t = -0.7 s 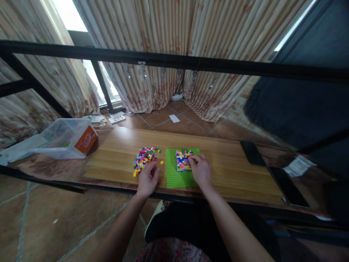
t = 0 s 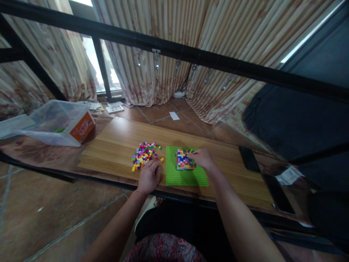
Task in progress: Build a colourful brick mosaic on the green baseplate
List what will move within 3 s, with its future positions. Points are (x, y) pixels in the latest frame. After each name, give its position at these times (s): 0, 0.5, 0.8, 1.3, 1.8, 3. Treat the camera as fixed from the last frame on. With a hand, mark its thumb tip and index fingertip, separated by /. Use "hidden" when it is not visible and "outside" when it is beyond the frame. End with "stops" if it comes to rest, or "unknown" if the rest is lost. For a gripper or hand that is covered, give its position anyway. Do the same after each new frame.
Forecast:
right hand: (187, 156)/(188, 157) (188, 155)/(187, 156) (187, 156)/(187, 156) (192, 155)/(190, 156) (189, 154)/(186, 155) (187, 151)/(187, 148)

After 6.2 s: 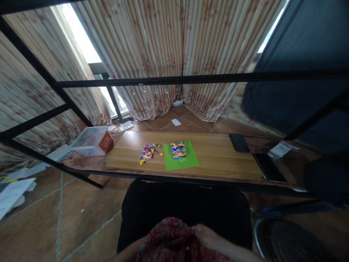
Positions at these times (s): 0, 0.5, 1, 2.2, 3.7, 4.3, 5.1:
right hand: (182, 242)/(180, 253) (172, 179)/(168, 180) (160, 154)/(157, 156) (183, 147)/(181, 147) (186, 140)/(187, 140) (183, 142)/(184, 142) (184, 141)/(183, 141)

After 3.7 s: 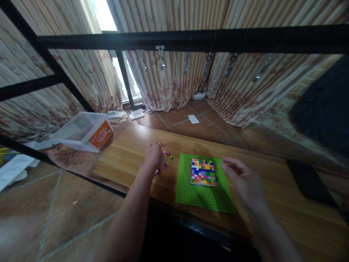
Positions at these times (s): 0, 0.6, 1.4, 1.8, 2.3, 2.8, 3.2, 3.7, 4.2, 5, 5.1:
small yellow brick: hidden hidden hidden (199, 160) (208, 164) (192, 153) stops
small green brick: (171, 157) (171, 157) (175, 156) (206, 160) (215, 163) (222, 165) (213, 168) (213, 167) (212, 169) hidden hidden
left hand: (162, 153)/(167, 147) (164, 169)/(169, 164) (173, 158)/(178, 157) (201, 164)/(202, 157) (210, 167)/(211, 162) (192, 157)/(197, 152) stops
right hand: (222, 164)/(221, 160) (215, 165)/(213, 162) (217, 163)/(214, 161) (210, 164)/(204, 156) (212, 164)/(205, 161) (221, 165)/(218, 162) (214, 169)/(209, 166) (214, 166)/(209, 166) (213, 169)/(209, 167) (214, 170)/(211, 170) (214, 169)/(212, 169)

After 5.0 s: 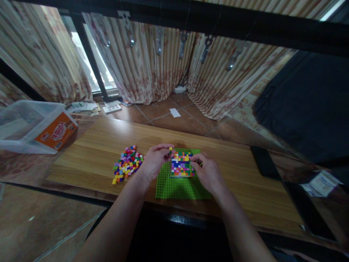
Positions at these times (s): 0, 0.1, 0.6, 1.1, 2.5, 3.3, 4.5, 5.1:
small yellow brick: (171, 148) (171, 148) (171, 149) (170, 148) (184, 158) (193, 160) (191, 158) (190, 159)
left hand: (172, 151)/(174, 147) (172, 151)/(174, 147) (172, 152)/(174, 147) (172, 151)/(173, 147) (185, 159)/(187, 155) (172, 152)/(172, 150) (172, 153)/(172, 157) (171, 156)/(174, 153)
right hand: (193, 162)/(190, 162) (193, 160)/(190, 161) (191, 159)/(189, 160) (190, 156)/(191, 153) (185, 160)/(181, 160) (194, 160)/(191, 161) (191, 156)/(192, 158) (190, 156)/(192, 160)

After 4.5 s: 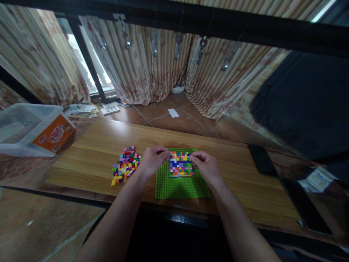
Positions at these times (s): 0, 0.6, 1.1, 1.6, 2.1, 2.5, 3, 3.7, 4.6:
left hand: (170, 153)/(171, 157) (169, 156)/(172, 153) (170, 160)/(174, 158) (174, 159)/(179, 161) (175, 159)/(175, 156) (179, 159)/(177, 148) (179, 159)/(178, 150) (157, 146)/(155, 141) (119, 192)/(116, 179)
right hand: (189, 156)/(190, 157) (188, 156)/(190, 159) (197, 150)/(195, 154) (197, 150)/(195, 153) (196, 152)/(193, 152) (188, 156)/(185, 150) (187, 158)/(186, 150) (194, 153)/(193, 147) (142, 175)/(142, 159)

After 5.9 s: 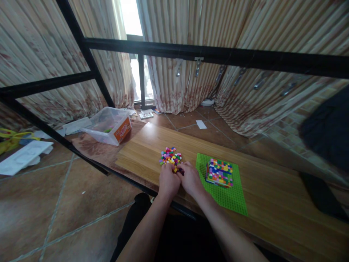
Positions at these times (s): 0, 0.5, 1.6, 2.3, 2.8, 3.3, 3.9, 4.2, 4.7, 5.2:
left hand: (174, 175)/(176, 169) (175, 172)/(176, 165) (158, 157)/(159, 157) (157, 158)/(158, 161) (166, 155)/(167, 159) (166, 155)/(168, 159) (168, 156)/(168, 160) stops
right hand: (179, 173)/(174, 170) (178, 168)/(175, 167) (171, 167)/(179, 160) (173, 164)/(177, 163) (172, 164)/(176, 163) (173, 163)/(176, 165) (171, 165)/(174, 166) (170, 166)/(173, 167) (171, 164)/(175, 168) (177, 155)/(179, 160)

